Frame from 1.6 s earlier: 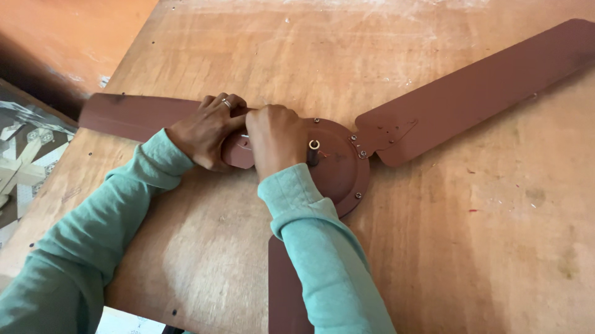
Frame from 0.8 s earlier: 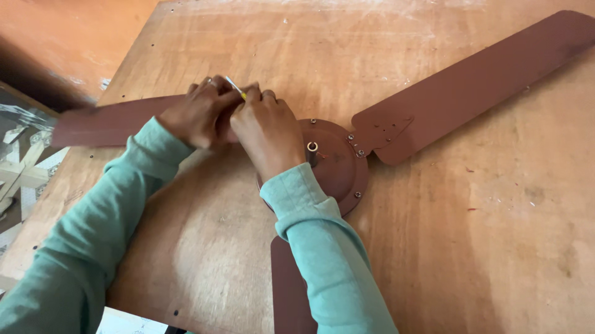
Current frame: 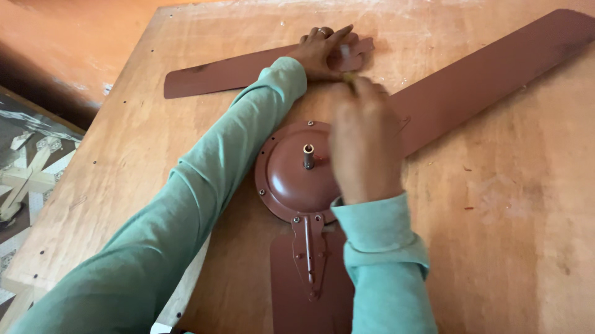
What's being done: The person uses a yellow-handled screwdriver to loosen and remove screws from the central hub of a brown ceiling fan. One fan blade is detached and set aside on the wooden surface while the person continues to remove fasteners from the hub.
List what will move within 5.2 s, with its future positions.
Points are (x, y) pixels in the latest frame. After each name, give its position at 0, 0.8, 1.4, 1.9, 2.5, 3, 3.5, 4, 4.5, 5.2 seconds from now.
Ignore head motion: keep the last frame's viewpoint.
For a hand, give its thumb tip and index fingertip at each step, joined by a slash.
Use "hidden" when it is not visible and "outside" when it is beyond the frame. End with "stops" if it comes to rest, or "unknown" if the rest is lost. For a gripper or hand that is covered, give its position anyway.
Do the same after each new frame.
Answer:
brown fan blade: (265, 68) (253, 74) stops
yellow-handled screwdriver: (350, 80) (413, 224) (367, 125) (365, 103) (358, 108) hidden hidden hidden hidden hidden
left hand: (346, 82)/(349, 25) (297, 192)/(313, 128) (298, 193)/(316, 134) (296, 189)/(315, 136) stops
right hand: (346, 105)/(341, 86) (408, 199)/(412, 193) (357, 124)/(369, 109) (362, 105)/(367, 84) (356, 113)/(361, 98) (322, 61)/(324, 86) (331, 61)/(322, 93) (341, 67)/(350, 103) (292, 76)/(304, 99) (369, 69)/(350, 87)

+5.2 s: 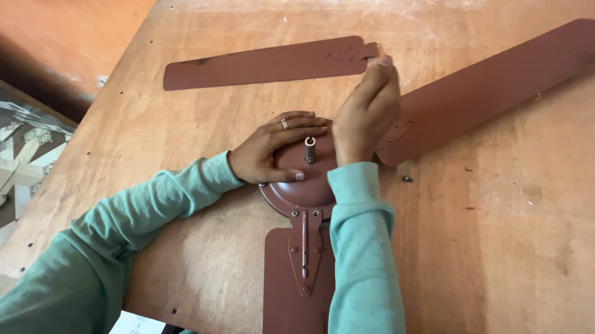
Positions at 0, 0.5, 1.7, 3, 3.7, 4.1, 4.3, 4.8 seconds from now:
yellow-handled screwdriver: hidden (361, 110) hidden (361, 115) (360, 97) (359, 84) stops
right hand: (385, 60)/(364, 78) (366, 58)/(375, 86) (367, 49)/(363, 83) (382, 54)/(386, 84) (354, 63)/(342, 84) (343, 57)/(344, 71) (347, 46)/(357, 65) (354, 57)/(361, 54)

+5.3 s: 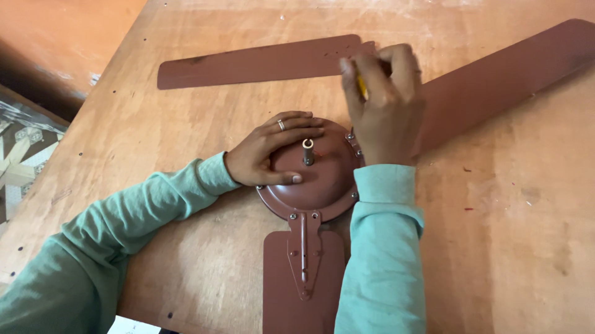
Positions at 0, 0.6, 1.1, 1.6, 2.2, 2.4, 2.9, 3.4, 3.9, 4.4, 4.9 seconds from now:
yellow-handled screwdriver: (363, 89) (370, 94) (360, 100) (358, 101) (355, 103) (356, 106) (362, 101) (368, 87) (389, 125) (405, 153) (407, 155)
right hand: (348, 65)/(359, 66) (359, 67)/(359, 55) (362, 70)/(365, 44) (351, 69)/(359, 62) (354, 67)/(353, 55) (359, 68)/(355, 50) (369, 69)/(366, 46) (360, 76)/(361, 61) (368, 65)/(356, 55) (358, 117)/(357, 123) (348, 128)/(356, 127)

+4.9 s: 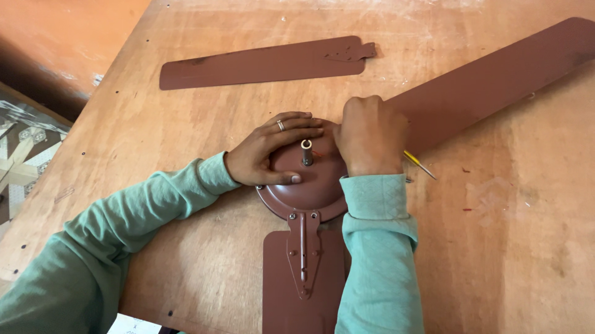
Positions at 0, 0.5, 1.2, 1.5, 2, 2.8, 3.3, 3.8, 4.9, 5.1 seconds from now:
yellow-handled screwdriver: (408, 155) (406, 155) (401, 160) (402, 160) (402, 161) (401, 161) (399, 161) (408, 168) (439, 185) (423, 168)
right hand: (350, 129)/(358, 128) (351, 127)/(355, 128) (348, 132)/(349, 125) (356, 123)/(355, 127) (356, 122)/(354, 127) (350, 132)/(351, 127) (352, 122)/(351, 126) (357, 130)/(357, 128) (370, 165)/(376, 152) (363, 108)/(369, 107)

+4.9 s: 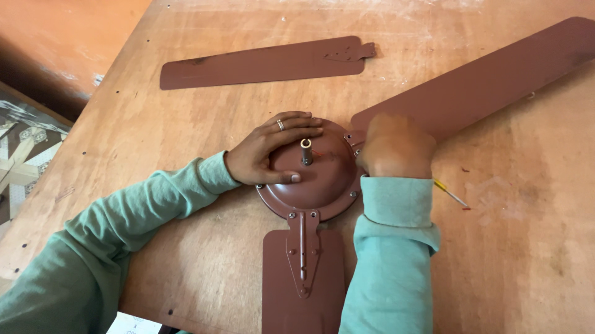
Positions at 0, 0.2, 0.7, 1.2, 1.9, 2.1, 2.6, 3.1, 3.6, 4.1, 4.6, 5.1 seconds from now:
yellow-handled screwdriver: (438, 184) (422, 167) (373, 114) (375, 117) (365, 129) (363, 133) (357, 141) hidden hidden hidden hidden (358, 98)
right hand: (368, 164)/(375, 151) (361, 107)/(367, 106) (372, 81)/(376, 78) (372, 88)/(376, 90) (366, 69)/(352, 96) (377, 72)/(365, 101) (347, 85)/(365, 111) (368, 74)/(359, 82) (371, 75)/(375, 103) (373, 64)/(365, 72) (358, 69)/(358, 109) (361, 72)/(357, 89)

